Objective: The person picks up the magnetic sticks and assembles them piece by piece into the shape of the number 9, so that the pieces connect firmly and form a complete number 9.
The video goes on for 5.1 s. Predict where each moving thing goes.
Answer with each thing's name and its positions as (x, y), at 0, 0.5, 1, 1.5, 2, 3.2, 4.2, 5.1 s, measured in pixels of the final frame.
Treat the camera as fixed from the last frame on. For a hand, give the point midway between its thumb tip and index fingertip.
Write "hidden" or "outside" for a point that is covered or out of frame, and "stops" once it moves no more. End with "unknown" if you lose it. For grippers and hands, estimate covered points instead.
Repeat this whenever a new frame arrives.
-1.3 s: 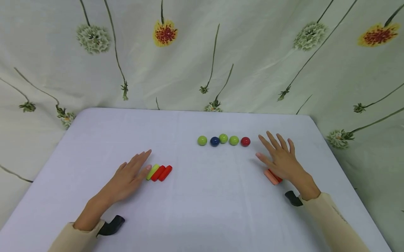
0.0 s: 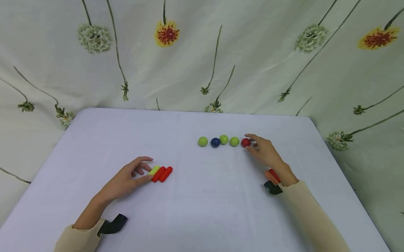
red magnetic ball: (246, 142) (246, 142) (246, 144) (244, 158) (241, 172) (241, 174) (239, 173) (237, 172)
yellow-green magnetic stick: (154, 171) (154, 171) (154, 171) (154, 171) (154, 170) (151, 166) (207, 163) (225, 172)
left hand: (145, 168) (144, 169) (144, 170) (144, 169) (144, 168) (142, 165) (199, 164) (217, 172)
right hand: (238, 142) (237, 141) (237, 144) (234, 159) (231, 173) (231, 175) (229, 175) (227, 174)

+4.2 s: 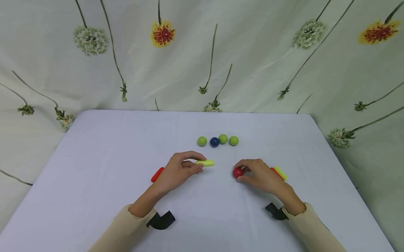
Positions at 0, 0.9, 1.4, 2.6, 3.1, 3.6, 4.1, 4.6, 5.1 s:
yellow-green magnetic stick: (205, 163) (224, 172) stops
green magnetic ball: (202, 141) (202, 141) (202, 141) (202, 141) (202, 141) (202, 141) (202, 141) (201, 143) (204, 152)
left hand: (197, 164) (216, 172) (217, 173) (205, 153) (198, 135) (198, 137) (198, 139) (196, 141) (199, 150)

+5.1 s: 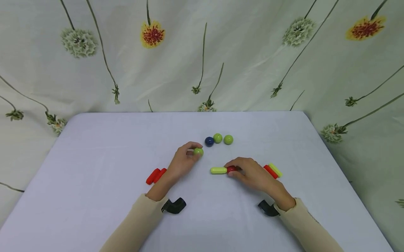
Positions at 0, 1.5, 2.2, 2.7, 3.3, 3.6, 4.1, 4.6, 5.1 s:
green magnetic ball: (198, 152) (204, 164) stops
left hand: (193, 150) (198, 163) (199, 164) (200, 164) (200, 164) (200, 165) (199, 164) (187, 161) (164, 165)

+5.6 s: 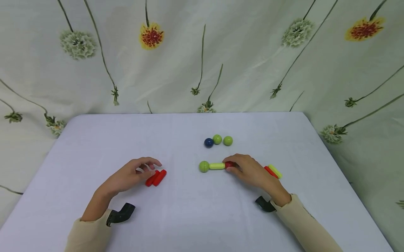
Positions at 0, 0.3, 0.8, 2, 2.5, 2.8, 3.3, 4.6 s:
red magnetic stick: (152, 178) (152, 178) (152, 176) (159, 163) (181, 172) (191, 176) (204, 182) (205, 181)
left hand: (150, 169) (147, 174) (146, 173) (153, 161) (174, 168) (185, 172) (199, 178) (199, 171)

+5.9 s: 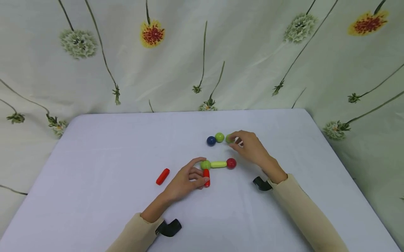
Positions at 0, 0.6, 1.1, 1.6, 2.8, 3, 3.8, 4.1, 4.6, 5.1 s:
green magnetic ball: (230, 139) (231, 140) (232, 141) (232, 146) (216, 175) (214, 180) (207, 189) stops
right hand: (221, 143) (221, 139) (222, 141) (221, 146) (206, 175) (204, 179) (202, 189) (204, 186) (230, 171) (248, 166)

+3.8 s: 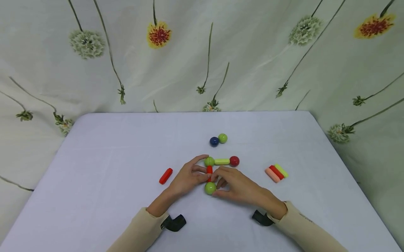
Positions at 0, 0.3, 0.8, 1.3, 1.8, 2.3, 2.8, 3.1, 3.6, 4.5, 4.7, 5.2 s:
pink magnetic stick: (272, 175) (272, 175) (272, 175) (271, 176) (271, 176) (269, 176) (265, 175) (264, 173) (257, 172) (237, 174) (232, 178) (224, 185)
left hand: (202, 165) (202, 165) (202, 166) (202, 165) (202, 165) (204, 167) (208, 180) (207, 182) (206, 179) stops
right hand: (205, 189) (207, 186) (233, 171) (251, 166) (258, 170) (256, 172) (255, 173) (252, 172) (245, 171) (225, 175) (220, 179) (211, 186)

